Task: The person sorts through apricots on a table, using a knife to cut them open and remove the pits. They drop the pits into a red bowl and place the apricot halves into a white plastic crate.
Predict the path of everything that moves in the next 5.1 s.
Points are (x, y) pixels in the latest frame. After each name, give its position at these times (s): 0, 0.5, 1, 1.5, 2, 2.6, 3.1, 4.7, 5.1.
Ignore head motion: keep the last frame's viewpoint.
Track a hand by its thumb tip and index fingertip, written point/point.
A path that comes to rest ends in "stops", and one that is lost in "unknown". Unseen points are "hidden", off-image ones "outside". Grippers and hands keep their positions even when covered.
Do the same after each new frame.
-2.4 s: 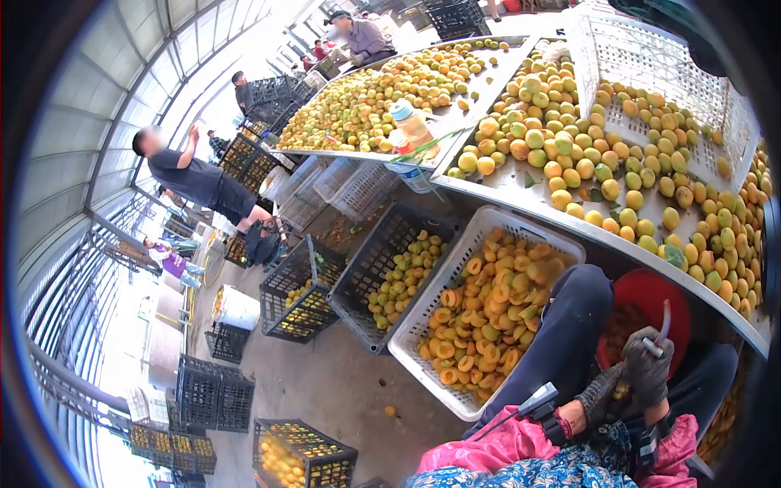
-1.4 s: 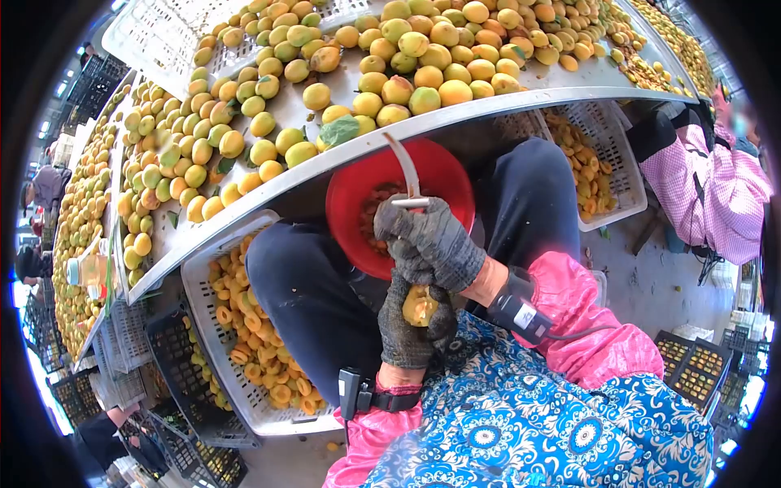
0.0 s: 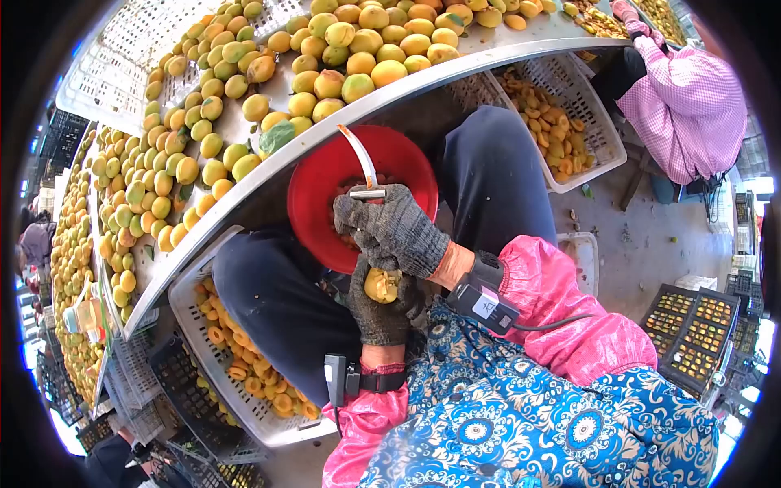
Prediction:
curved pitting knife: (370, 190) (390, 184) (386, 244) (403, 237) (396, 256) (388, 238) (402, 225) (370, 245) (377, 241)
yellow apricot: (382, 284) (380, 279) (376, 271) (388, 259) (385, 251) (393, 256) (381, 256) (366, 274) (365, 269)
left hand: (358, 266)/(375, 247) (351, 260)/(388, 248) (331, 259)/(385, 239) (355, 260)/(384, 251) (358, 257)/(379, 251) (361, 253)/(378, 247) (395, 267)/(374, 255) (363, 271)/(367, 265) (337, 261)/(372, 264)
right hand: (346, 218)/(339, 216) (351, 212)/(346, 211) (377, 279)/(367, 261) (376, 266)/(361, 254) (366, 274)/(356, 259) (369, 264)/(360, 263) (382, 242)/(381, 246) (345, 259)/(346, 258) (344, 260)/(350, 253)

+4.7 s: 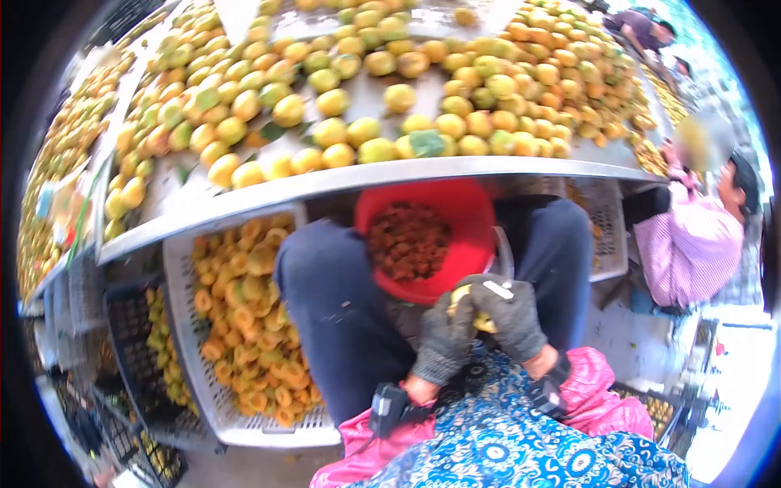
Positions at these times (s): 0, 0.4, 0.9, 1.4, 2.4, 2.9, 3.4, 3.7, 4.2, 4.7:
curved pitting knife: (500, 285) (495, 283) (492, 264) (489, 276) (585, 182) (581, 175) (543, 173) (538, 164) (551, 175) (547, 166)
yellow apricot: (470, 307) (463, 302) (449, 286) (449, 273) (445, 275) hidden hidden hidden hidden hidden
left hand: (475, 304)/(467, 299) (444, 286)/(465, 299) (422, 278)/(444, 284) (424, 270)/(462, 269) (445, 273)/(448, 279) (349, 245)/(348, 217) (286, 296)/(262, 273) (231, 246)/(218, 237) (188, 227)/(183, 234) (213, 72)/(202, 65)
right hand: (474, 289)/(465, 288) (463, 289)/(459, 283) (470, 269)/(460, 268) (462, 292)/(459, 278) (554, 174)/(542, 175) (561, 168)/(549, 169) (520, 172)/(513, 173) (514, 162)/(507, 165) (525, 171)/(519, 176) (525, 168)/(518, 162)

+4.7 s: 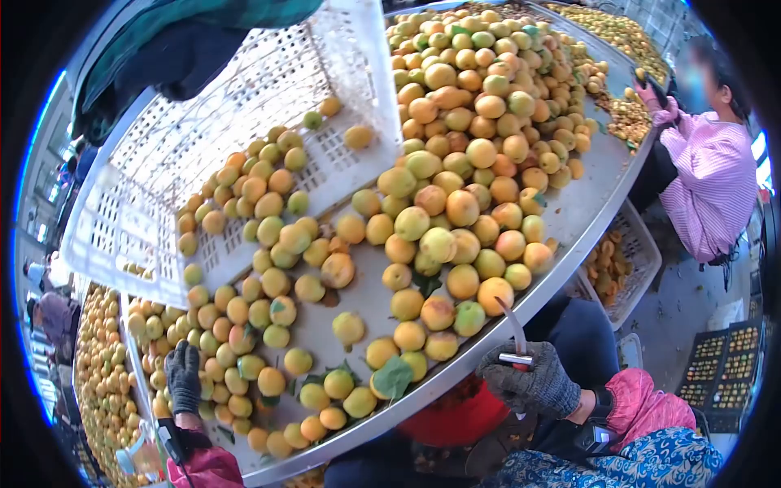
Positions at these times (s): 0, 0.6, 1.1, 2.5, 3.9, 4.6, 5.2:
curved pitting knife: (519, 355) (469, 172) (434, 196) (422, 294) (530, 464) (552, 485) (556, 470)
orange-yellow apricot: hidden hidden hidden (309, 366) (463, 476) outside (541, 487)
bunch of whole apricots: (445, 244) (434, 238) (410, 256) (358, 309) (332, 331) stops
left hand: (190, 356)/(177, 346) (219, 301)/(212, 293) (302, 284)/(289, 257) (330, 370)/(310, 357) outside/(470, 452) outside/(527, 479) outside/(542, 471)
right hand: (491, 381)/(484, 371) (458, 177)/(455, 158) (421, 204)/(418, 204) (414, 321)/(413, 312) (533, 480)/(518, 468) outside/(541, 486) (570, 481)/(562, 466)

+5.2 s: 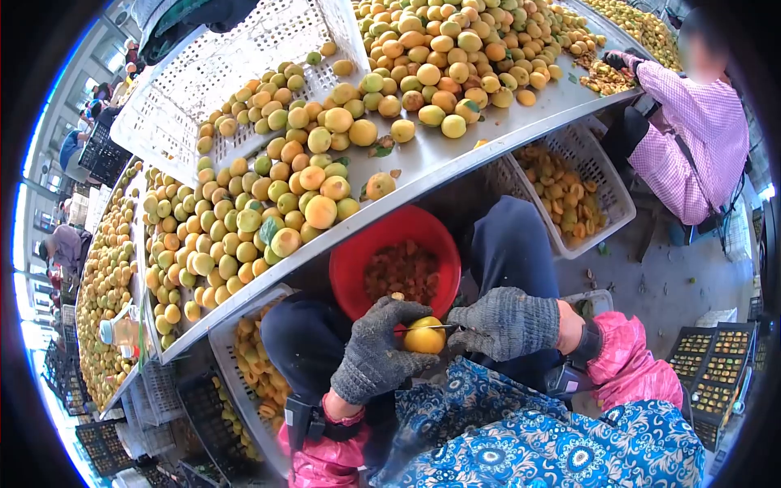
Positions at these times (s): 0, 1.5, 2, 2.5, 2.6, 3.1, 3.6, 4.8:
curved pitting knife: (447, 326) hidden (436, 291) (429, 324) (432, 324) (467, 235) (422, 259) (412, 203)
orange-yellow apricot: (425, 335) hidden (424, 303) (406, 324) (407, 333) (455, 338) (450, 356) (413, 316)

